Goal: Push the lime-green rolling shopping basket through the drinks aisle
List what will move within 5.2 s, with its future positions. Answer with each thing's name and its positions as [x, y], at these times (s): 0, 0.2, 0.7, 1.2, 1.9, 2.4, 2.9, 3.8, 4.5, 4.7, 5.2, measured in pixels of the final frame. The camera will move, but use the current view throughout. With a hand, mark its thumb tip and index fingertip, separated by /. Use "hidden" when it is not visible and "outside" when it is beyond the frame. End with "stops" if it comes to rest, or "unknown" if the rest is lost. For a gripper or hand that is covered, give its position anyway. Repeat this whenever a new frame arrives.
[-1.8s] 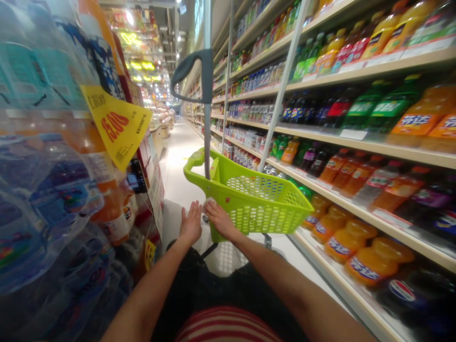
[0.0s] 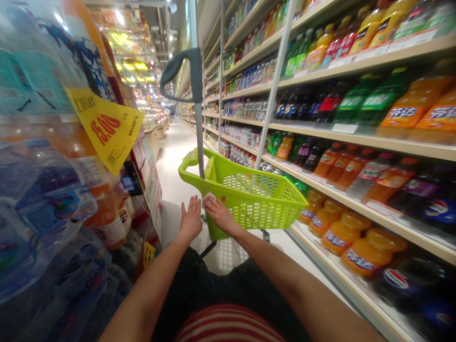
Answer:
lime-green shopping cart: [241, 197] [241, 197] [241, 197] [241, 195] [233, 193] [231, 193] [228, 192] [226, 191] [225, 193] [229, 193] [229, 195]
white wipe: [208, 199] [211, 207] [207, 197] [216, 182] [226, 180] [226, 183] [228, 178] [228, 177] [246, 176] [258, 174] [267, 174]
left hand: [197, 219]/[200, 200] [199, 221]/[202, 202] [196, 203]/[195, 184] [198, 186]/[197, 174] [207, 191]/[207, 180] [208, 188]/[204, 178] [223, 192]/[216, 174] [222, 192]/[215, 173] [216, 194]/[216, 174] [212, 195]/[212, 174] [217, 197]/[217, 176]
right hand: [210, 213]/[203, 208] [212, 219]/[205, 215] [210, 208]/[201, 204] [217, 194]/[210, 185] [229, 190]/[220, 179] [226, 196]/[218, 183] [232, 188]/[222, 179] [238, 187]/[225, 180] [248, 185]/[242, 177] [258, 184]/[252, 174] [264, 184]/[257, 177]

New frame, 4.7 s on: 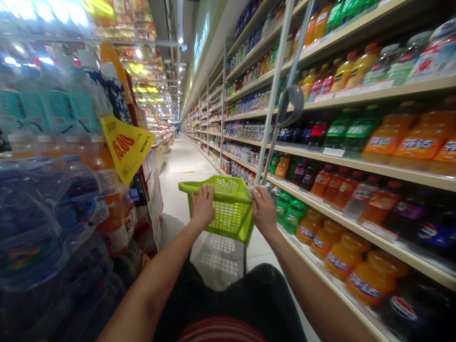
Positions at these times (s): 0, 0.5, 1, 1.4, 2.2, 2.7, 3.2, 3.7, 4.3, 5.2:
white wipe: [253, 190] [260, 191] [250, 191] [247, 192] [250, 191] [248, 189] [237, 187] [226, 189] [220, 189] [202, 188]
left hand: [212, 208]/[212, 188] [216, 210]/[217, 190] [215, 210]/[217, 190] [216, 211]/[217, 190] [216, 212]/[219, 191] [216, 212]/[216, 190] [206, 209]/[205, 191] [222, 200]/[225, 185] [242, 196]/[234, 187] [196, 198]/[200, 186]
right hand: [252, 199]/[247, 190] [258, 200]/[252, 193] [252, 202]/[245, 190] [253, 203]/[244, 192] [254, 202]/[246, 192] [250, 201]/[241, 190] [240, 199]/[231, 189] [226, 202]/[224, 186] [239, 206]/[236, 197] [244, 204]/[242, 192]

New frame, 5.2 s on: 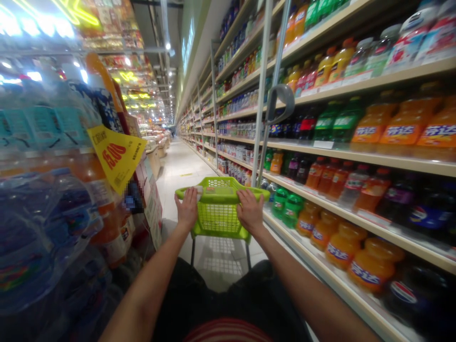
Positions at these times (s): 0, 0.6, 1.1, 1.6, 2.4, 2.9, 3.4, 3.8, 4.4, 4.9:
white wipe: [197, 191] [206, 190] [219, 192] [212, 193] [235, 191] [235, 191] [222, 192] [234, 192] [251, 194] [243, 194]
left hand: [191, 202]/[194, 190] [201, 203]/[203, 189] [215, 203]/[216, 190] [210, 202]/[211, 188] [229, 203]/[232, 190] [233, 202]/[234, 189] [222, 208]/[217, 188] [223, 213]/[218, 190] [219, 211]/[212, 191] [223, 213]/[216, 192]
right hand: [239, 203]/[236, 192] [240, 205]/[237, 192] [237, 206]/[235, 193] [243, 207]/[240, 193] [243, 207]/[238, 192] [244, 205]/[241, 191] [220, 201]/[221, 193] [237, 200]/[232, 192] [250, 198]/[246, 191] [246, 201]/[240, 193]

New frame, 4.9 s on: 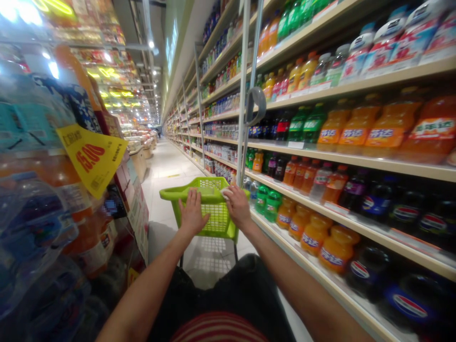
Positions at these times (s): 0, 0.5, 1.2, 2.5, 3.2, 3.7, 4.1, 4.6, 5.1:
lime-green shopping cart: [207, 207] [210, 207] [211, 206] [210, 210] [204, 208] [199, 209] stops
white wipe: [226, 193] [220, 194] [214, 193] [220, 192] [213, 190] [217, 187] [198, 191] [193, 194] [194, 196]
left hand: [208, 213]/[200, 192] [200, 211]/[192, 193] [197, 209]/[192, 193] [197, 210]/[192, 194] [195, 212]/[187, 194] unknown
right hand: [229, 200]/[223, 193] [225, 201]/[219, 193] [219, 201]/[212, 192] [223, 199]/[216, 191] [217, 196]/[209, 189] [218, 195]/[212, 187] [203, 197]/[196, 191] [200, 200]/[193, 194] [200, 202]/[192, 196]

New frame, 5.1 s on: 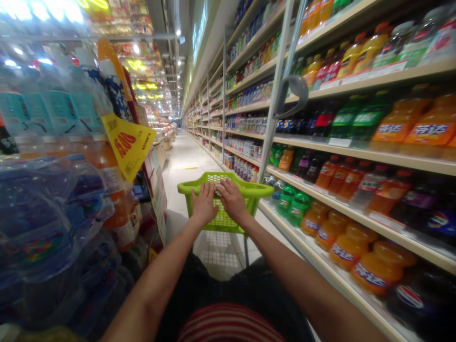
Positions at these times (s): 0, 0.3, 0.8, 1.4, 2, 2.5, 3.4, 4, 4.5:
white wipe: [218, 188] [251, 184] [256, 180] [253, 182] [249, 185] [242, 186] [230, 183] [229, 182] [226, 181]
left hand: [216, 205]/[213, 184] [216, 205]/[213, 183] [219, 206]/[218, 184] [219, 204]/[216, 183] [214, 203]/[211, 181] [212, 204]/[209, 182] [204, 204]/[200, 184] [202, 204]/[199, 185] [197, 203]/[194, 184]
right hand: [223, 195]/[216, 187] [250, 192]/[245, 184] [257, 190]/[251, 182] [253, 190]/[248, 183] [253, 193]/[246, 185] [248, 193]/[240, 184] [234, 191]/[225, 181] [233, 190]/[225, 181] [231, 188]/[222, 179]

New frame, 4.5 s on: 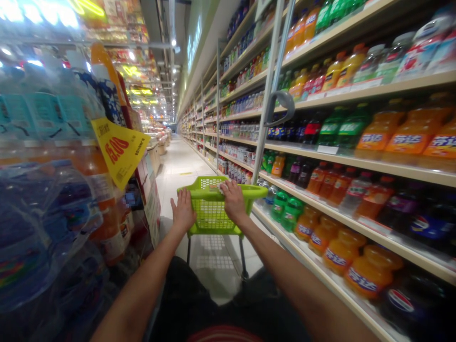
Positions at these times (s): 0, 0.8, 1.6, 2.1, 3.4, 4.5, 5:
lime-green shopping cart: [217, 204] [218, 204] [218, 203] [220, 205] [228, 206] stops
white wipe: [222, 187] [208, 189] [211, 187] [203, 188] [225, 189] stops
left hand: [193, 210]/[189, 191] [196, 203]/[193, 185] [209, 195]/[212, 185] [199, 198]/[204, 187] [221, 198]/[227, 188] [217, 199]/[224, 188] [226, 199]/[227, 185]
right hand: [227, 195]/[218, 186] [212, 197]/[207, 184] [235, 201]/[233, 186] [237, 204]/[234, 188] [243, 208]/[240, 191] [245, 208]/[244, 189] [229, 199]/[225, 186]

